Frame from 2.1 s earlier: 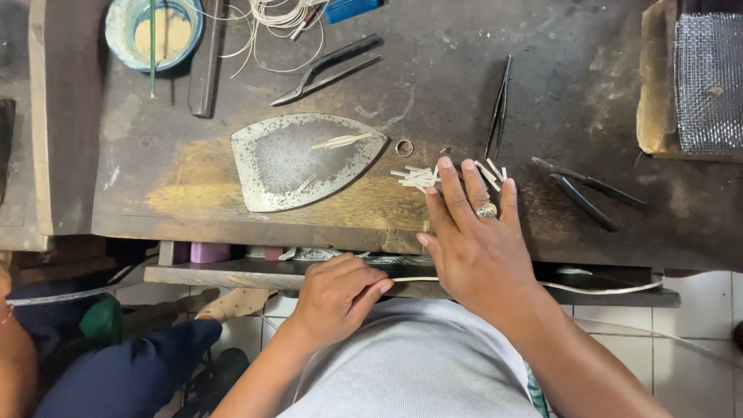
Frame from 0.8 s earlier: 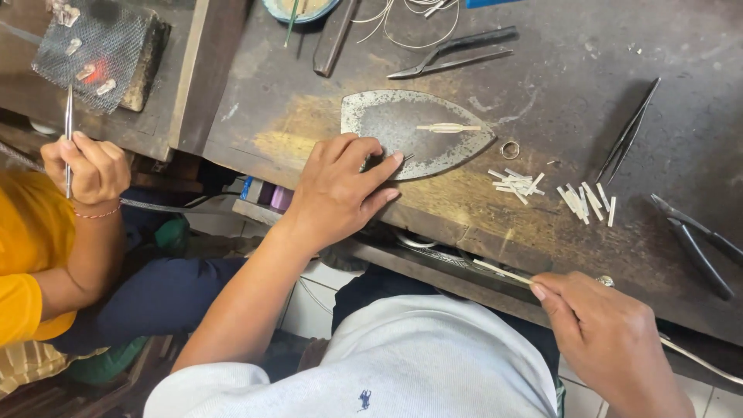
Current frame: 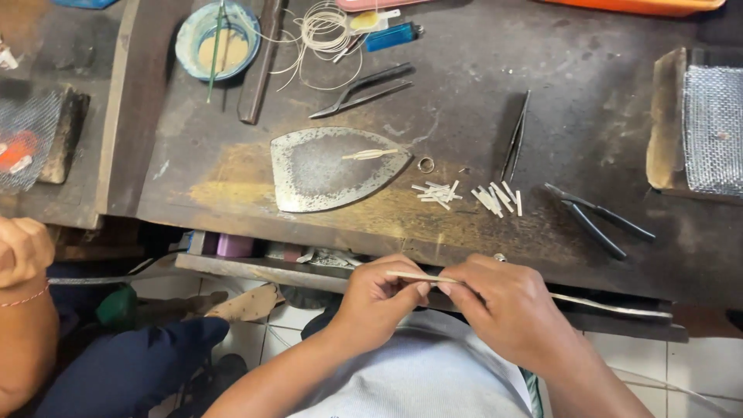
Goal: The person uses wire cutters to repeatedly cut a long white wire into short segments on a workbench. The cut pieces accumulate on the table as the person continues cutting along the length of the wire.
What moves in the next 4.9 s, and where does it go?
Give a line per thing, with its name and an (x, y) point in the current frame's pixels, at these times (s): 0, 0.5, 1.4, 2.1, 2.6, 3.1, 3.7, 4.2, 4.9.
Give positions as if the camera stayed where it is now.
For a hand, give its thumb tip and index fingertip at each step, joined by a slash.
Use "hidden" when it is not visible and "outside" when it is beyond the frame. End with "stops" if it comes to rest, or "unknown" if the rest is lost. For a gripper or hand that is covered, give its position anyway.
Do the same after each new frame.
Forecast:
long white wire: (555, 296) (562, 298) (567, 296) (572, 310) (557, 304) stops
left hand: (427, 283)/(433, 292) (440, 291)/(449, 292) (404, 277)/(409, 281) (414, 286)/(419, 285) (429, 294)/(430, 295) (411, 289)/(425, 291) (415, 293)/(430, 300) (412, 298)/(428, 304) (427, 297)/(429, 299)
right hand: (449, 285)/(439, 285) (455, 288)/(451, 293) (462, 276)/(445, 285) (469, 292)/(461, 300) (447, 291)/(438, 292) (454, 295)/(444, 296) (445, 298)/(443, 304) (447, 300)/(444, 305) (448, 296)/(454, 308)

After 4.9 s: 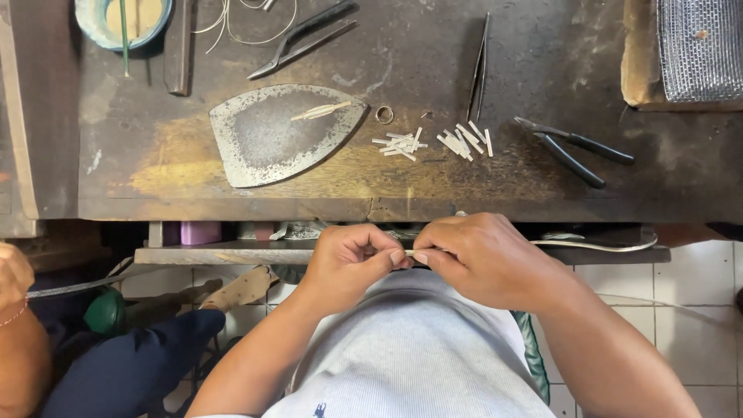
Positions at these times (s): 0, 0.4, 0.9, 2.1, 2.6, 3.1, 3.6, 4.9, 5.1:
long white wire: (539, 243) (537, 243) (566, 232) (558, 248) (551, 258) (555, 263) (556, 263) (501, 248) (513, 237)
black-handled wire cutters: (565, 145) (565, 145) (565, 145) (524, 331) (482, 311) (475, 312) (471, 314) (525, 242) (542, 225)
left hand: (402, 254)/(404, 256) (408, 264)/(409, 259) (430, 256)/(433, 258) (449, 268)/(449, 276) (451, 278)/(454, 280) (456, 284)/(458, 282) (456, 284)/(459, 282) (454, 262)/(449, 268) (400, 184)/(405, 197)
right hand: (422, 250)/(430, 262) (425, 255)/(441, 267) (447, 246)/(458, 262) (544, 393)/(518, 365) (459, 317)/(464, 344) (460, 310)/(470, 342) (455, 313)/(464, 346) (526, 249)/(519, 241) (531, 235)/(531, 231)

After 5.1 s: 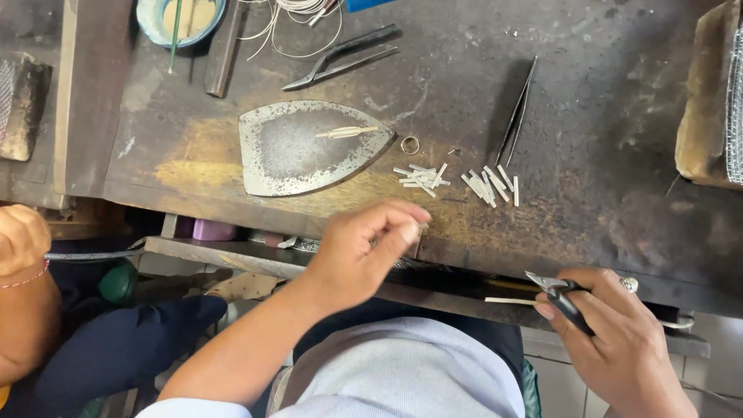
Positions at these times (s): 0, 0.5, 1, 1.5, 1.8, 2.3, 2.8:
long white wire: (528, 302) (531, 300) (516, 301) (485, 320) (608, 340) (600, 333) (599, 333)
black-handled wire cutters: (562, 297) (563, 295) (544, 289) (498, 303) (471, 300) stops
short grey wire piece: (463, 318) (456, 306) (450, 295) (451, 313) hidden hidden hidden
short white wire segment: (418, 229) (425, 190) stops
left hand: (413, 232)/(416, 245) (416, 178)/(421, 168) (442, 297)/(447, 300) (452, 318)/(444, 322) (458, 320)/(440, 327) (451, 316)/(448, 319) (434, 308)/(451, 305)
right hand: (548, 305)/(549, 300) (544, 301)/(554, 302) (532, 304)/(536, 306) (495, 324)/(512, 325) (472, 320)/(482, 327) (470, 326)/(481, 319) (478, 322)/(487, 325)

